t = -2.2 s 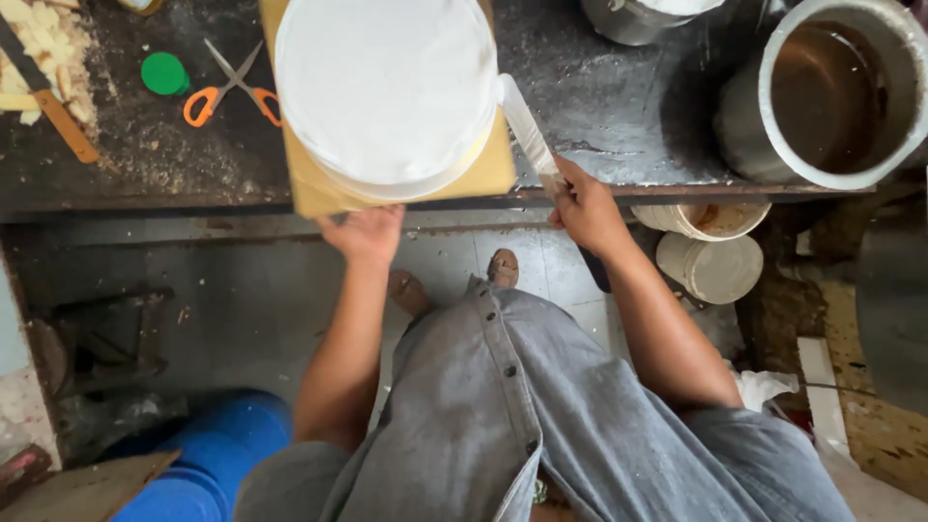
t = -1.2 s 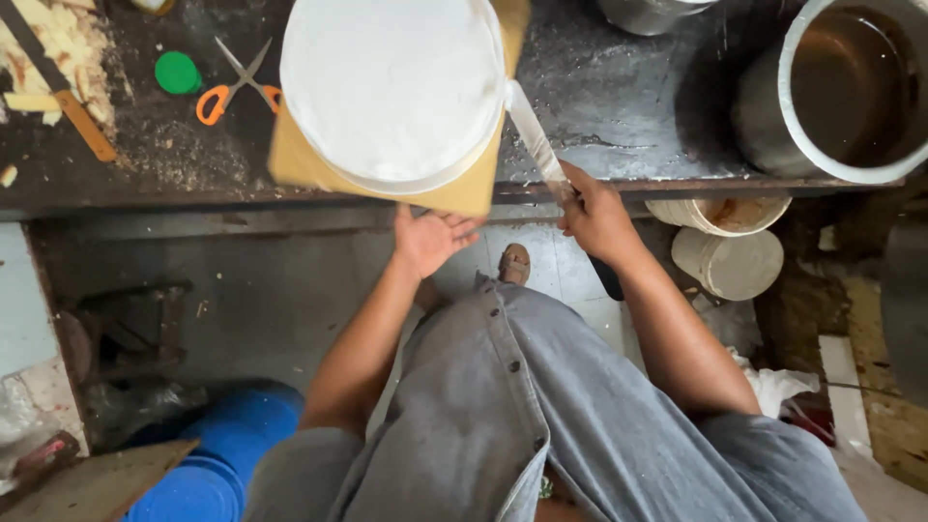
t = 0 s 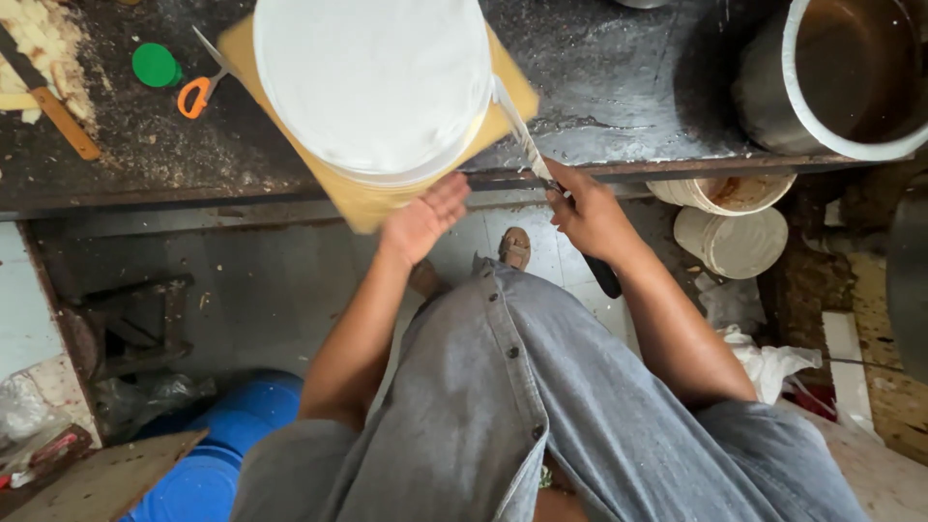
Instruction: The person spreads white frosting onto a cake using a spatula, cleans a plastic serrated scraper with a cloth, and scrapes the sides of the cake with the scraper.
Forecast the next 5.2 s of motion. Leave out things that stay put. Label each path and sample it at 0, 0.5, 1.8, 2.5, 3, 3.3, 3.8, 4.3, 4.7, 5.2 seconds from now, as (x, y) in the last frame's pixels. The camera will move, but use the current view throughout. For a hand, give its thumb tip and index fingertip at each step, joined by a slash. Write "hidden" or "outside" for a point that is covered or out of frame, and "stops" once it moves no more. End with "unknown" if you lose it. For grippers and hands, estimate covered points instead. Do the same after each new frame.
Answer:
white frosted cake on gold board: (373, 78) (369, 66) (408, 99) stops
metal spatula with black handle: (547, 177) (667, 62) (577, 34) stops
left hand: (387, 175)/(444, 170) (325, 190)/(381, 168) (305, 302)/(358, 252) outside/(239, 515) outside outside (659, 429)/(635, 446) (746, 327)/(735, 352) (706, 250)/(716, 272) (706, 172)/(721, 183)
right hand: (549, 195)/(545, 158) (657, 122)/(664, 89) (602, 56)/(624, 17) (201, 432)/(162, 430) outside outside outside outside outside outside

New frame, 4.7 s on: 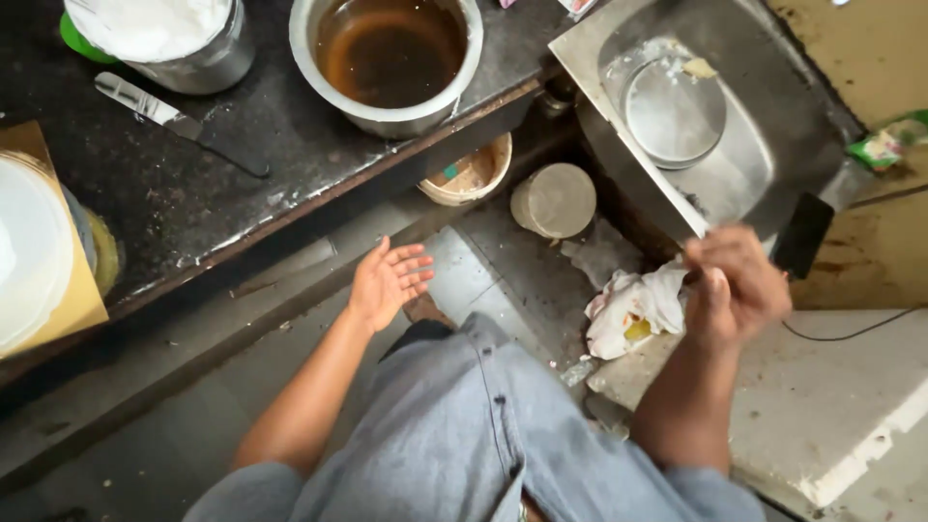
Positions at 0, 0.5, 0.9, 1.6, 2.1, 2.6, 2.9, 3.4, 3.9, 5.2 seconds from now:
white triangular serrated scraper: hidden hidden outside outside outside (383, 123) (379, 144) (381, 153) (372, 188) hidden
left hand: (382, 235)/(421, 246) (340, 174)/(377, 174) (298, 146)/(329, 139) (293, 160)/(307, 146) (318, 157)/(324, 150) (343, 125)/(350, 103) (333, 152)/(351, 118) (336, 163)/(355, 137) (314, 203)/(344, 166) outside
right hand: (710, 270)/(696, 250) (562, 10)/outside outside outside outside outside outside outside outside outside

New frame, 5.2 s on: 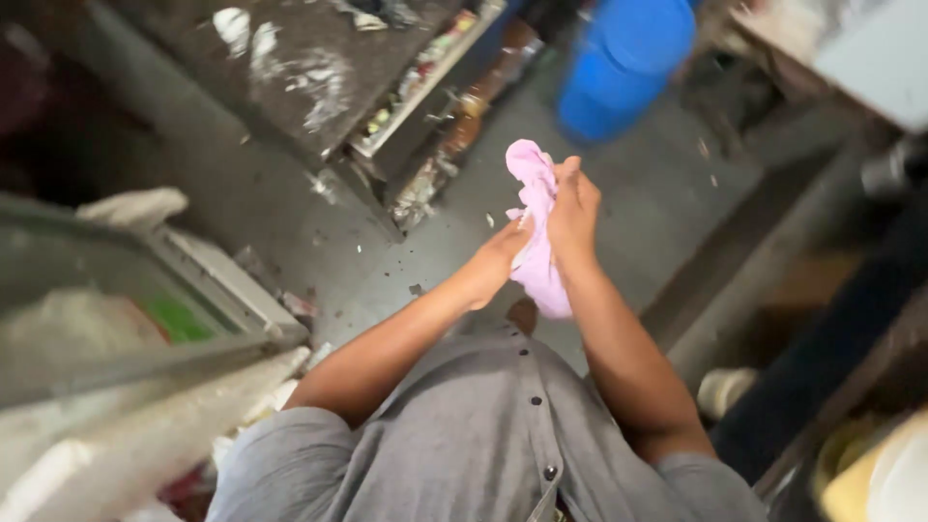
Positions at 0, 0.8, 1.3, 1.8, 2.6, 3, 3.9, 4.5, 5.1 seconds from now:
white triangular serrated scraper: hidden (325, 105) (308, 95) (292, 85) (239, 119) hidden hidden hidden (329, 95)
pink cloth: (538, 232) (347, 153) (346, 146) (380, 137) (329, 164) (298, 140) (322, 65) (334, 81) outside
left hand: (526, 224)/(545, 216) (252, 100)/(282, 51) (266, 107)/(246, 83) (242, 92)/(212, 76) (191, 115)/(178, 71) (240, 96)/(226, 72) (252, 4)/outside outside (274, 74)/(295, 40)
right hand: (573, 160)/(541, 176) (341, 148)/(312, 118) (310, 122)/(261, 85) (370, 93)/(310, 85) (301, 129)/(245, 96) (226, 89)/(192, 18) (316, 22)/outside (326, 21)/outside outside

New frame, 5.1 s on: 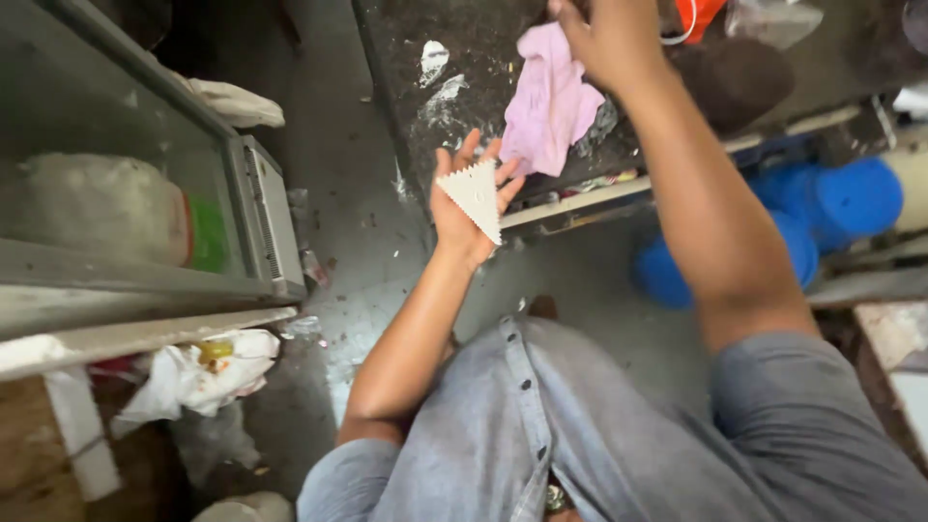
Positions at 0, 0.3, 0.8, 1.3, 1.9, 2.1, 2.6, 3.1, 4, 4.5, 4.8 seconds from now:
white triangular serrated scraper: (476, 194) (543, 223) (798, 324) outside outside outside outside outside outside outside outside
left hand: (442, 152)/(479, 130) (518, 178)/(510, 157) (823, 315)/(832, 284) outside outside outside outside outside outside outside outside
right hand: (566, 43)/(575, 39) (545, 244)/(544, 215) (798, 349)/(815, 326) outside outside outside outside outside outside outside outside

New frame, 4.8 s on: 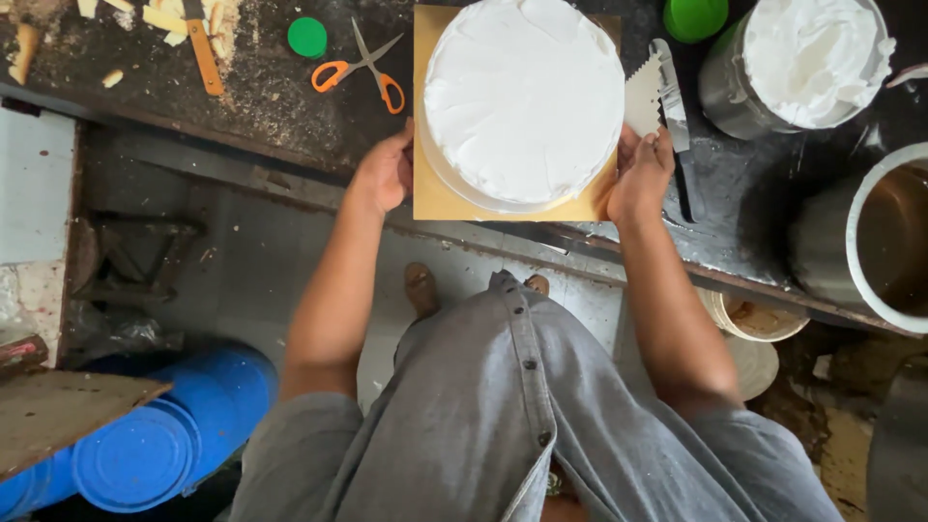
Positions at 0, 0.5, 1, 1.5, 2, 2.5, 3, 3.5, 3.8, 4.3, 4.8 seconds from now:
white triangular serrated scraper: (642, 96) (639, 82) (655, 130) (645, 106) (715, 100) (651, 142) (625, 156) (620, 167) (612, 178) (607, 184) (600, 188)
left hand: (410, 122)/(430, 133) (412, 141)/(436, 151) (373, 115)/(414, 121) (411, 115)/(431, 131) (359, 133)/(419, 138) (352, 168)/(424, 156) (372, 186)/(433, 167) (385, 186)/(450, 178) (410, 184)/(468, 179) (390, 187)/(449, 179) (423, 188)/(483, 197)
right hand: (653, 136)/(647, 117) (656, 117)/(646, 98) (662, 163)/(660, 151) (658, 136)/(646, 124) (719, 144)/(718, 135) (664, 181)/(660, 168) (635, 195)/(632, 180) (619, 209)/(620, 190) (607, 216)/(613, 194) (603, 228)/(608, 206) (597, 231)/(603, 208)

